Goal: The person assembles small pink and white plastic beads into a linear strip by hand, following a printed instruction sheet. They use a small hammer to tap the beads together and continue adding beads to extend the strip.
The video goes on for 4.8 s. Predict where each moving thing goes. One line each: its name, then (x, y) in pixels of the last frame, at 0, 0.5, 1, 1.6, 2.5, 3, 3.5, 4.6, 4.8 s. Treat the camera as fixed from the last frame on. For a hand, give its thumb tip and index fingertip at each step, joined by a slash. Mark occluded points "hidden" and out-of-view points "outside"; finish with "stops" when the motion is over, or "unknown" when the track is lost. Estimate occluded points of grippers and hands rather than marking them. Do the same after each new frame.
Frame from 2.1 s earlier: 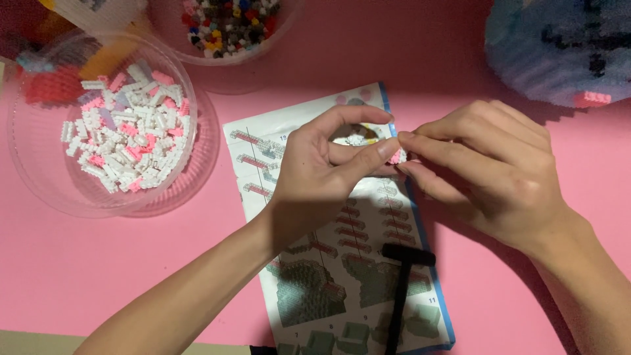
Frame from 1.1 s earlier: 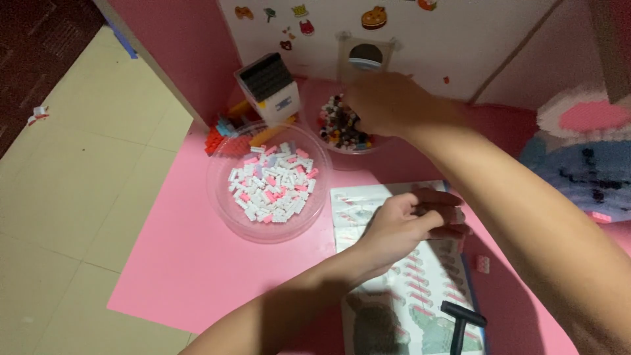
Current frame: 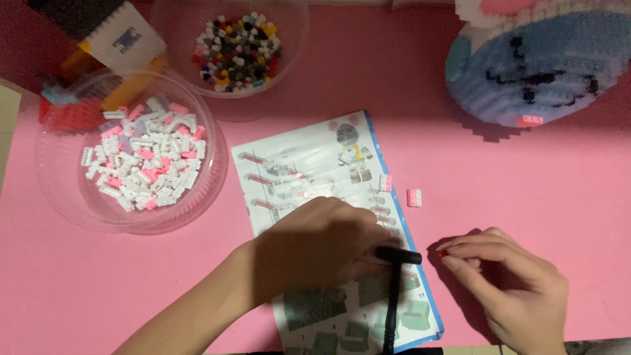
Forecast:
tiny red bead: (443, 253) hidden hidden (407, 241) (409, 244) (410, 245) hidden (405, 254) (405, 254)
tiny blue bead: hidden hidden (386, 237) hidden hidden hidden hidden (396, 251) (396, 251)
left hand: (389, 272)/(396, 256) (372, 272)/(366, 267) (368, 283)/(364, 274) (385, 238)/(361, 252) (402, 245)/(378, 249) (404, 246)/(402, 251) (401, 260)/(400, 242) (376, 179)/(373, 170) (385, 197)/(382, 187)
right hand: (444, 261)/(446, 257) (424, 252)/(411, 241) (404, 254)/(386, 227) (414, 249)/(407, 233) (416, 252)/(410, 242) (418, 259)/(413, 241) (401, 251)/(397, 238) (397, 333)/(398, 342) (407, 302)/(411, 310)

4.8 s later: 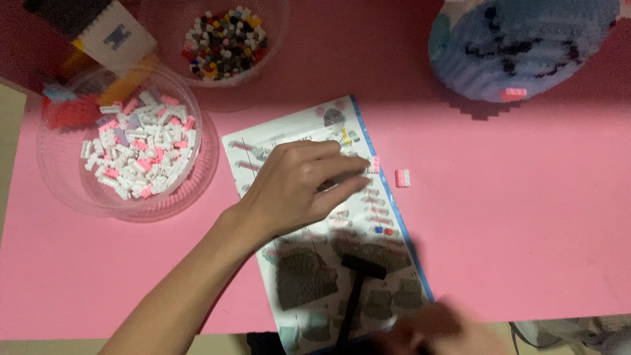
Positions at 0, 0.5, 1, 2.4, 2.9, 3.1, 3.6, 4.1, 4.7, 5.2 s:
small black hammer: (356, 291) (356, 291) (356, 291) (356, 291) (356, 291) (427, 271) (569, 232) (461, 207) (464, 210) (510, 186)
pink and white bead block: (402, 177) (402, 177) (402, 177) (375, 197) (383, 193) (383, 184) (380, 183) (378, 185) stops
left hand: (367, 180)/(366, 171) (381, 231)/(388, 223) (382, 227)/(392, 224) (341, 125)/(356, 149) (379, 207)/(380, 195) (381, 195)/(375, 198) (378, 187)/(382, 183) (375, 189)/(372, 196) (362, 201)/(369, 184) (368, 203)/(371, 186)
right hand: (397, 283)/(401, 292) (386, 231)/(387, 218) (391, 227)/(392, 219) (380, 216)/(381, 187) unknown

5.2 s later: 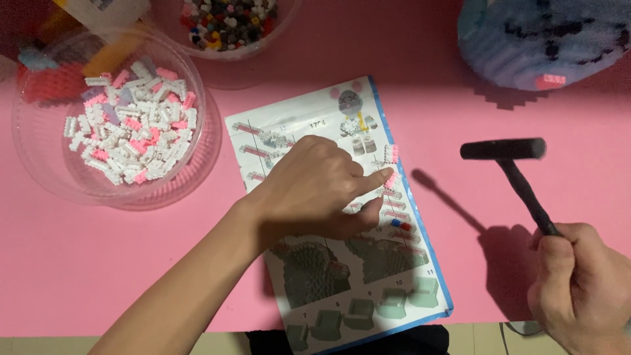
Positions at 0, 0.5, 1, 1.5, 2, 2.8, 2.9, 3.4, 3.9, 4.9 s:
small black hammer: (521, 185) (472, 179) (472, 218) (433, 176) (599, 159) (461, 215) (441, 203) (502, 180) (492, 180) (476, 173)
pink and white bead block: hidden hidden hidden hidden (363, 151) (438, 165) (443, 159) stops
left hand: (379, 201)/(381, 181) (372, 164)/(386, 142) (363, 156)/(377, 147) (366, 144)/(379, 134) (271, 63)/(385, 83) (358, 118)/(403, 102) (392, 147)/(398, 119) (397, 186)/(396, 137) (437, 209)/(450, 136) (437, 223)/(427, 154)
right hand: (553, 240)/(536, 243) (508, 229)/(499, 232) (513, 253)/(504, 256) (486, 215)/(485, 223) (536, 217)/(534, 217) (435, 182)/(438, 152) (437, 185)/(443, 153) (526, 214)/(527, 224) (526, 216)/(521, 221) (511, 207)/(507, 214)

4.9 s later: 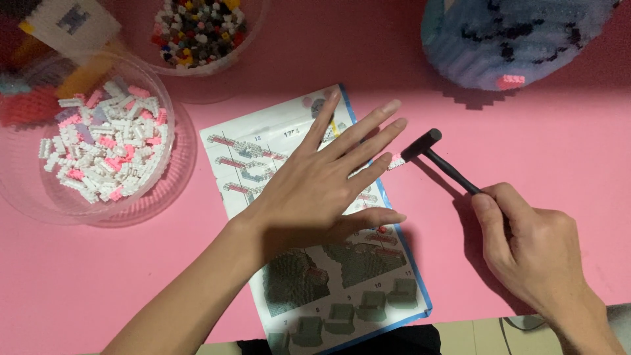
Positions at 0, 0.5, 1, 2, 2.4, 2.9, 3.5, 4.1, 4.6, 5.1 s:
small black hammer: (449, 170) (476, 178) (441, 178) (531, 172) (470, 158) stops
pink and white bead block: (396, 161) (396, 161) (396, 161) (396, 161) (380, 163) (375, 159) (356, 146) (352, 146) (354, 147) (353, 152)
left hand: (407, 220)/(395, 155) (413, 214)/(383, 161) (412, 211)/(390, 161) (396, 207)/(403, 154) (346, 150)/(348, 133) (348, 163)/(346, 159) (353, 158)/(343, 164) stops
right hand: (485, 201)/(482, 208) (505, 215)/(494, 215) (477, 212)/(475, 211) (555, 198)/(561, 187) (399, 180)/(395, 154) (393, 170)/(385, 155) (370, 164)/(360, 141) (369, 160)/(361, 141) stops

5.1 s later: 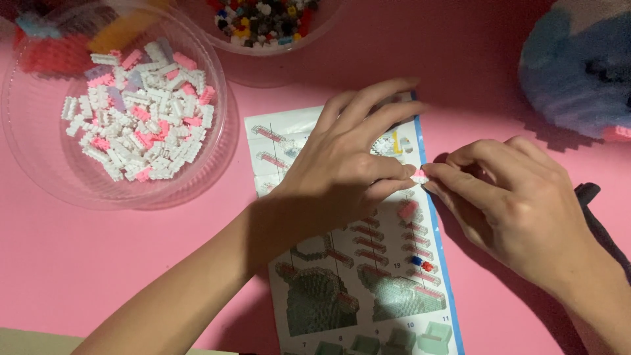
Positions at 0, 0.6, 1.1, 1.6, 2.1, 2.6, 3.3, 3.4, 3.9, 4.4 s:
pink and white bead block: (417, 177) (416, 177) (421, 174) (419, 178) (427, 176) (428, 174) (428, 176) (428, 177) (426, 176) (441, 170)
pink and white bead block: (408, 209) (408, 209) (407, 213) (459, 180) (457, 178) (453, 177) (450, 179) (453, 182) (448, 179) hidden
pink and white bead block: (425, 177) (423, 176) (436, 175) (440, 178) (439, 176) (440, 174) (438, 177) (437, 179) (434, 175) (442, 170)
left hand: (421, 178)/(407, 185) (420, 183)/(407, 186) (419, 176)/(408, 175) (427, 193)/(416, 173) (424, 181)/(419, 179) (431, 174)/(412, 180) (428, 182)/(418, 179) (425, 183)/(423, 179) (431, 169)/(452, 126) (423, 178)/(455, 168)
right hand: (428, 185)/(429, 166) (422, 179)/(466, 173) (423, 230)/(408, 201) (455, 192)/(458, 170) (449, 186)/(454, 164) (448, 185)/(448, 163) (450, 187)/(446, 175) (452, 182)/(450, 173) (437, 179)/(473, 164) (434, 182)/(467, 165)

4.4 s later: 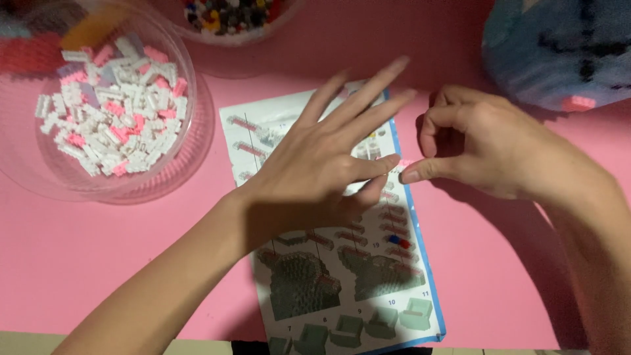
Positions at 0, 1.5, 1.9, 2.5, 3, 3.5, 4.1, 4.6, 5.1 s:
pink and white bead block: (400, 166) (377, 165) (372, 167) (381, 170) (378, 166) (376, 150) (377, 151) (378, 154) (381, 157)
pink and white bead block: hidden (417, 181) (405, 176) (410, 178) (408, 177) (399, 151) (400, 153) (399, 155) (403, 158)
pink and white bead block: (408, 166) (397, 173) (389, 172) (396, 172) (392, 170) (387, 150) (388, 152) (389, 154) (392, 157)
white bead block: hidden hidden hidden (399, 146) (421, 156) (421, 156) (419, 159) stops
left hand: (389, 174)/(410, 163) (375, 113)/(375, 100) (377, 120)/(387, 97) (398, 156)/(403, 79) (392, 177)/(384, 157) (383, 159)/(367, 147) (384, 160)/(365, 152) (385, 162)/(368, 154) (387, 163)/(374, 149)
right hand: (405, 177)/(437, 159) (385, 183)/(400, 162) (384, 178)/(398, 160) (396, 156)/(396, 133) (412, 160)/(419, 149) (413, 168)/(420, 150) (414, 181)/(428, 157) (417, 179)/(414, 156) (411, 176)/(415, 152)

